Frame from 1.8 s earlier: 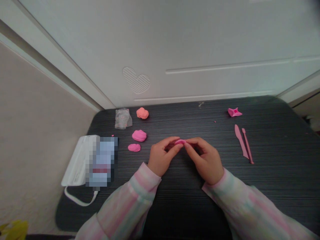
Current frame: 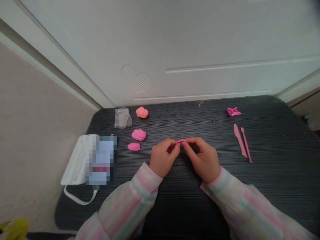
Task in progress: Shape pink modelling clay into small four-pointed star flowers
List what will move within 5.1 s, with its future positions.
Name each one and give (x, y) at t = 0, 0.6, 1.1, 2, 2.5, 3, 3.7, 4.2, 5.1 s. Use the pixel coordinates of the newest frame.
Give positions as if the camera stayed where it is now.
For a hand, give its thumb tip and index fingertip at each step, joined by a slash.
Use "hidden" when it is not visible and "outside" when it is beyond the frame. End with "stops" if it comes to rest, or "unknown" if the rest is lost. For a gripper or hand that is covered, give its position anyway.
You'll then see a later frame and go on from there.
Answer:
left hand: (179, 145)/(179, 148) (178, 145)/(177, 151) (180, 146)/(182, 147) (180, 146)/(184, 143) (179, 145)/(178, 149) (179, 145)/(176, 155) (180, 145)/(181, 142) (177, 144)/(179, 144) (180, 147)/(178, 153)
right hand: (183, 144)/(181, 143) (182, 144)/(179, 142) (183, 145)/(180, 141) (184, 146)/(182, 141) (182, 146)/(181, 141) (184, 144)/(183, 139) (183, 145)/(181, 141) (181, 145)/(180, 145) (182, 147)/(183, 151)

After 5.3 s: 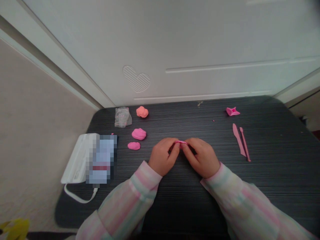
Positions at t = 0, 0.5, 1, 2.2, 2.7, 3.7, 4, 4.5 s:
left hand: (179, 145)/(182, 145) (179, 146)/(179, 148) (179, 144)/(179, 148) (179, 144)/(178, 139) (178, 143)/(179, 140) (179, 143)/(179, 142) stops
right hand: (182, 146)/(182, 150) (181, 145)/(183, 150) (182, 144)/(180, 144) (181, 144)/(182, 148) (181, 144)/(184, 151) (181, 145)/(182, 147) (182, 144)/(179, 141) (183, 144)/(180, 141)

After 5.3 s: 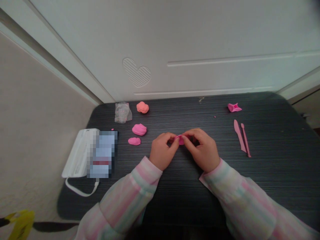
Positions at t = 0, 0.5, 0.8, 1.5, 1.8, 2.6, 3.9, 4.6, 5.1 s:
left hand: (179, 138)/(179, 141) (178, 138)/(178, 135) (178, 138)/(180, 137) (180, 139)/(179, 141) (179, 139)/(175, 146) (178, 138)/(177, 144) (178, 139)/(176, 142) (178, 138)/(178, 132) (179, 139)/(180, 139)

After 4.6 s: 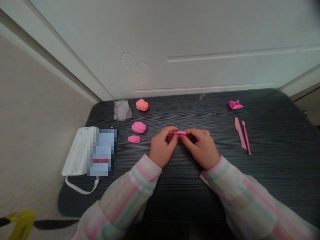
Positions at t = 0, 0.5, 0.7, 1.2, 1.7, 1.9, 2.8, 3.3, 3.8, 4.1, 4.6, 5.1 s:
left hand: (178, 136)/(178, 130) (179, 137)/(180, 137) (178, 136)/(180, 136) (178, 136)/(180, 134) (179, 137)/(181, 136) (178, 136)/(180, 133) (178, 137)/(180, 134) (179, 137)/(180, 131) (179, 137)/(180, 132) (179, 137)/(180, 134) (179, 137)/(180, 136) (179, 137)/(180, 138)

